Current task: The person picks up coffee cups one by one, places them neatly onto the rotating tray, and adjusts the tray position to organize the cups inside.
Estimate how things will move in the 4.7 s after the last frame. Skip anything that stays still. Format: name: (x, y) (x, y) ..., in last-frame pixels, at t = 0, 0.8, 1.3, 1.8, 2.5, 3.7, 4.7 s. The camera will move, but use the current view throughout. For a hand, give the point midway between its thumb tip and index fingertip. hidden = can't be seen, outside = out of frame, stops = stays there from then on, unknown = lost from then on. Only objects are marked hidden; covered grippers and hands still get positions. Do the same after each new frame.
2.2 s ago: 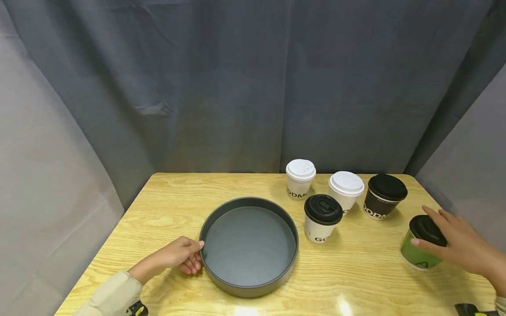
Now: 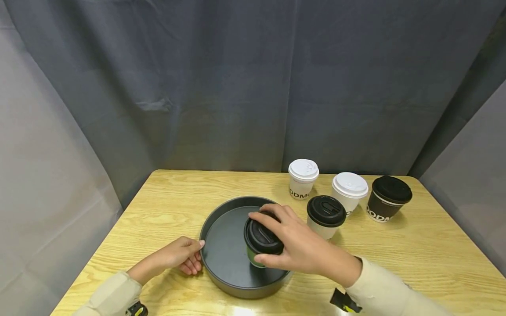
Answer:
green cup with black lid: (264, 240) (249, 260) (249, 259) (248, 259) (251, 260) (231, 256) (224, 252)
left hand: (212, 248) (212, 249) (213, 249) (212, 249) (218, 265) (212, 249) (214, 269)
right hand: (259, 233) (243, 257) (243, 256) (243, 256) (294, 230) (295, 271) (302, 247)

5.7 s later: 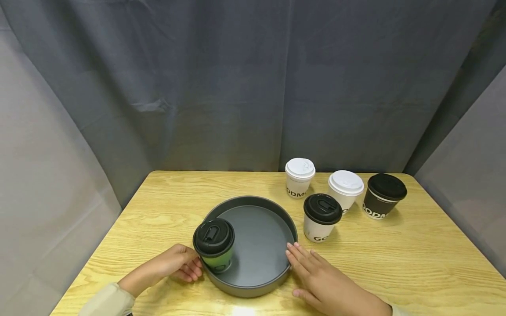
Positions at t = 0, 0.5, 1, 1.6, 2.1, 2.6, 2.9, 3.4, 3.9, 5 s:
white cup with black lid: (321, 218) (321, 218) (321, 218) (321, 218) (321, 218) (321, 218) (321, 217) (321, 217) (319, 212) (253, 252)
left hand: (211, 257) (219, 280) (223, 280) (216, 269) (220, 275) stops
right hand: (296, 268) (301, 258) (300, 259) (297, 273) (301, 250) (319, 209) (318, 209) (318, 207) (317, 203) (253, 247)

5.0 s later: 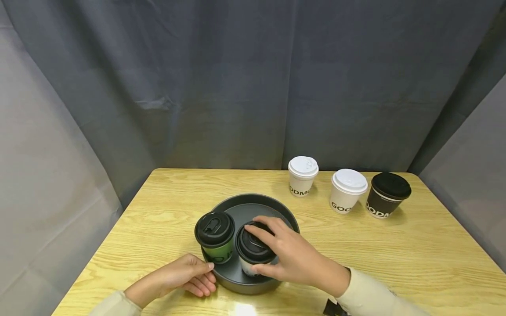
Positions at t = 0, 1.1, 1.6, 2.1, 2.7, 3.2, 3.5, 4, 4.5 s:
green cup with black lid: (216, 237) (216, 237) (216, 237) (216, 237) (214, 224) (221, 211) stops
white cup with black lid: (255, 249) (251, 254) (252, 254) (252, 254) (237, 252) (223, 245) stops
left hand: (222, 271) (222, 272) (226, 276) (230, 280) (217, 263) (211, 244) (210, 249) (221, 274) (223, 274)
right hand: (255, 245) (250, 250) (289, 226) (300, 234) (302, 258) (294, 285) (294, 273) (296, 235) (296, 234)

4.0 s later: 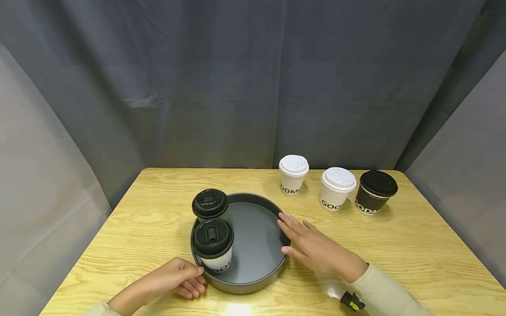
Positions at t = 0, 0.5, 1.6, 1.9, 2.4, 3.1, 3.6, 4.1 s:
green cup with black lid: (211, 211) (211, 211) (228, 201) stops
white cup with black lid: (214, 245) (214, 245) (207, 228) stops
left hand: (212, 274) (214, 274) (202, 246) (205, 255) (210, 265) stops
right hand: (287, 234) (286, 233) (280, 271) (286, 251) (288, 247) (333, 190) (374, 177) (374, 178)

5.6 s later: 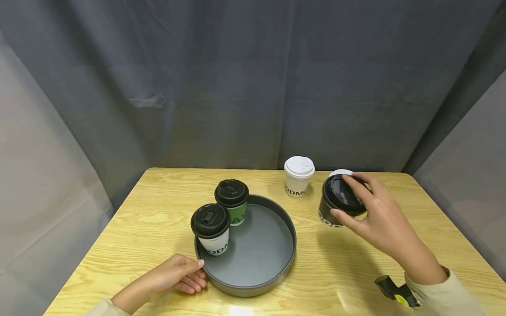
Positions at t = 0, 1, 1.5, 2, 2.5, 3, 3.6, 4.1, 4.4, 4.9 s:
green cup with black lid: (232, 202) (232, 202) (232, 202) (232, 202) (232, 202) (232, 202) (235, 202) (249, 200) (254, 200) (254, 200)
white cup with black lid: (211, 229) (211, 229) (211, 229) (211, 229) (211, 229) (211, 229) (211, 226) (218, 213) (220, 209) (220, 208)
black cup with black lid: (342, 201) (240, 253) (239, 255) (239, 255) (240, 255) (240, 255) (237, 254) (223, 248) (221, 245) (220, 245)
left hand: (214, 267) (214, 267) (214, 267) (214, 267) (215, 269) (221, 277) (218, 273) (208, 253) (207, 246) (213, 272)
right hand: (343, 194) (241, 247) (240, 250) (240, 250) (258, 231) (296, 222) (298, 233) (297, 260) unknown

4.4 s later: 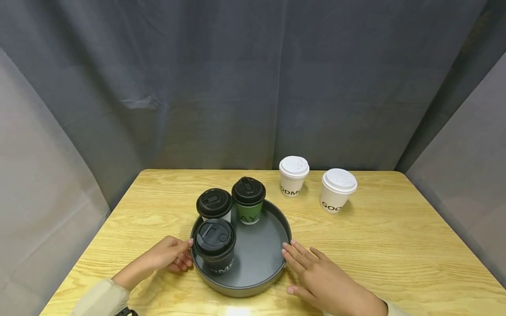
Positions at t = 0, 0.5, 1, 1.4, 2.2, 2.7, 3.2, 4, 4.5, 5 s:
green cup with black lid: (249, 200) (249, 200) (249, 200) (258, 203) (263, 206) stops
white cup with black lid: (215, 210) (216, 209) (216, 209) (223, 206) (228, 204) stops
black cup with black lid: (217, 246) (216, 245) (216, 245) (212, 239) (210, 233) stops
white cup with white lid: (338, 190) (338, 190) (338, 190) (338, 190) (338, 190) (338, 190) (338, 190) (337, 190) (334, 192) (317, 209)
left hand: (203, 247) (209, 273) (214, 275) (207, 263) (207, 263) (211, 268) stops

